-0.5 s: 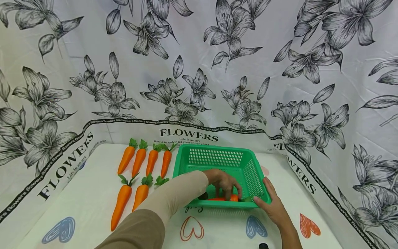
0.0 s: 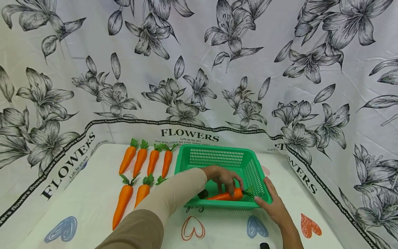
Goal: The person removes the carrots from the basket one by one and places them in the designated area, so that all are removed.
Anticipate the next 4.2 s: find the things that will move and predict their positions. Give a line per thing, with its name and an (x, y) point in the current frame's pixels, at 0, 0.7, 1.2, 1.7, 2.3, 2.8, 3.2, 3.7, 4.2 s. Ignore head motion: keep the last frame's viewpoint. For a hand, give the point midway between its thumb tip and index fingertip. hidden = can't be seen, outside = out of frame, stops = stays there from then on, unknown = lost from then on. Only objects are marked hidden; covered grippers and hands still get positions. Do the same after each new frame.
orange toy carrot with green leaves: (229, 196) (232, 180) (233, 175) (233, 174) (226, 170) (217, 170) (208, 170) (197, 169) (188, 166)
left hand: (234, 195) (238, 172) (235, 164) (234, 161) (227, 156) (216, 155) (207, 154) (196, 151) (186, 148)

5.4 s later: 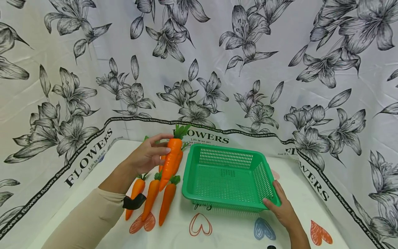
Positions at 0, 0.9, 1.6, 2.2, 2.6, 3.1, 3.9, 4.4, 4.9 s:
orange toy carrot with green leaves: (171, 161) (151, 165) (139, 168) (130, 170) (126, 174) (124, 178) (122, 188) (121, 191) (121, 191)
left hand: (167, 143) (146, 147) (134, 150) (125, 153) (121, 156) (120, 161) (120, 173) (121, 177) (121, 178)

